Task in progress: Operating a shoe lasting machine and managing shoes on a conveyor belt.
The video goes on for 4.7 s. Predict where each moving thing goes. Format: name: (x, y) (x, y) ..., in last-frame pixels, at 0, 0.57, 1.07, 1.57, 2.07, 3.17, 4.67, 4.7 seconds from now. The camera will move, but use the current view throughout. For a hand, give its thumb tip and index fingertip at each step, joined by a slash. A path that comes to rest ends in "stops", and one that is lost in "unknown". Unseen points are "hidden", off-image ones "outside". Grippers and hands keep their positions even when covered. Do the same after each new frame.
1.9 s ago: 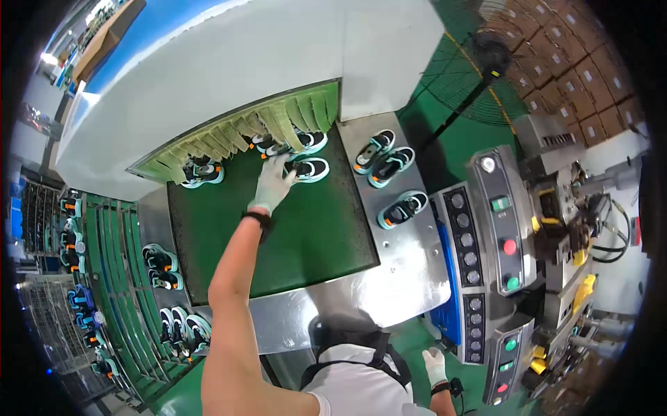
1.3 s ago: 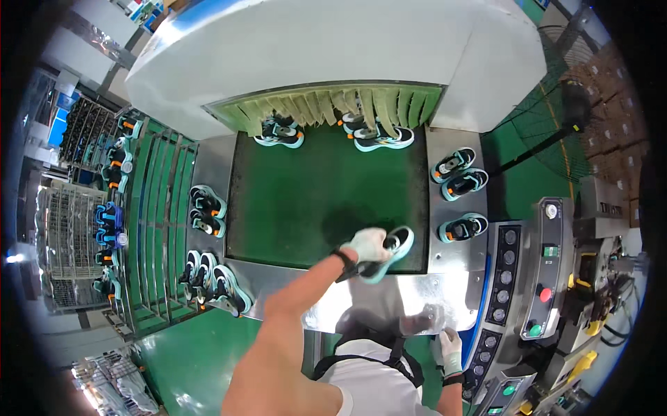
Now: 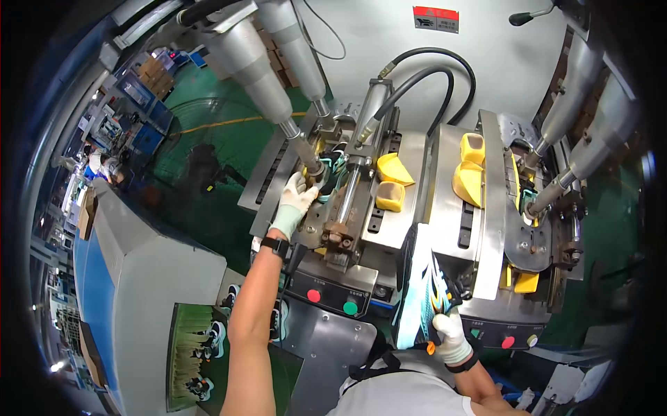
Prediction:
black and mint sneaker: (422, 291) (401, 282) (344, 175) (365, 145) (326, 169) stops
black and mint sneaker: (329, 173) (322, 188) (285, 319) (301, 359) (310, 362) (309, 373) stops
black and mint sneaker: (202, 389) (202, 389) (202, 389) (202, 389) (202, 389) (219, 397) (544, 353) (542, 350)
black and mint sneaker: (528, 204) (528, 204) (528, 204) hidden hidden hidden (510, 221) (504, 218)
left hand: (314, 187)/(300, 172) (303, 189)/(306, 192) (270, 341)/(268, 332) (320, 371)/(304, 368) (328, 373)/(313, 369) (225, 397)/(222, 396) (493, 211)/(488, 210) (495, 212)/(491, 215)
right hand: (431, 320)/(430, 287) (414, 309)/(418, 276) (337, 168)/(338, 167) (350, 143)/(352, 147) (370, 290)/(357, 264) (371, 371)/(378, 350) (517, 370)/(519, 357) (519, 367)/(521, 353)

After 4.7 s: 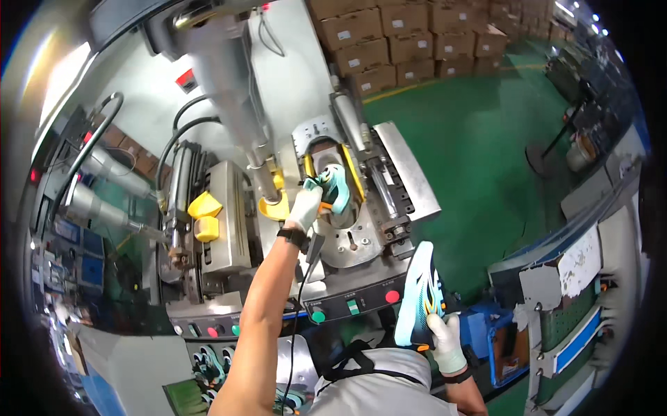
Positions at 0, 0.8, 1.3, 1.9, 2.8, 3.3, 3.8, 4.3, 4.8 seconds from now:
black and mint sneaker: (290, 401) (290, 401) (266, 405) (281, 391) (569, 320) (574, 313) hidden hidden hidden
black and mint sneaker: (420, 296) (333, 183) (272, 257) (272, 257) hidden hidden hidden hidden hidden
black and mint sneaker: (332, 189) (289, 381) (281, 387) (281, 385) (568, 367) (577, 361) hidden hidden hidden
left hand: (322, 190)/(326, 193) (297, 392)/(288, 390) (292, 405)/(282, 404) (300, 391)/(286, 390) (549, 328)/(557, 300) (468, 338)/(469, 318) outside outside unknown
right hand: (428, 317)/(427, 300) (331, 185)/(343, 183) (333, 327)/(311, 305) (297, 384)/(298, 372) (554, 366)/(564, 370) (490, 335)/(498, 313) (388, 350)/(389, 343) (309, 357)/(306, 350) (306, 369)/(309, 363)

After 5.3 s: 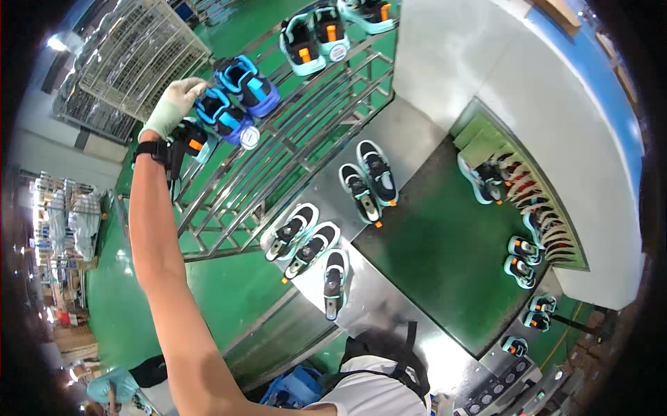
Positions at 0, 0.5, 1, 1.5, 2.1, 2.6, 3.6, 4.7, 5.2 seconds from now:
black and mint sneaker: (479, 182) (479, 182) (479, 182) (479, 182) (479, 182) (479, 182) (459, 242) outside outside
left hand: (205, 85)/(205, 86) (239, 73)/(241, 59) (228, 55)/(229, 57) (225, 74)/(234, 63) (396, 338)/(402, 316) (389, 305)/(392, 287) (464, 245)/(462, 239) outside outside
right hand: (439, 389)/(439, 388) (449, 365)/(451, 362) (438, 374)/(439, 373) (442, 355)/(442, 354) (436, 362)/(438, 357) (432, 390)/(433, 387) (424, 400)/(427, 397) outside outside

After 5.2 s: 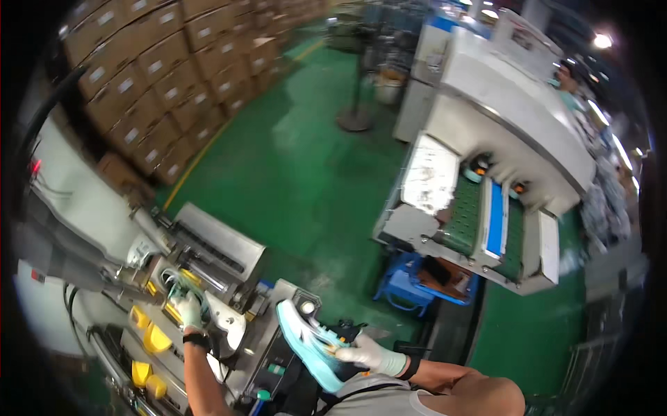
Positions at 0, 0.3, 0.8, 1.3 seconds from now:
black and mint sneaker: (184, 292) (194, 284) outside outside
black and mint sneaker: (316, 345) (318, 337) (201, 264) (182, 274)
left hand: (190, 289)/(185, 285) (195, 302)/(190, 295) outside outside
right hand: (337, 352)/(323, 327) (334, 346)/(324, 328) (191, 268)/(198, 257) (191, 287)/(186, 273)

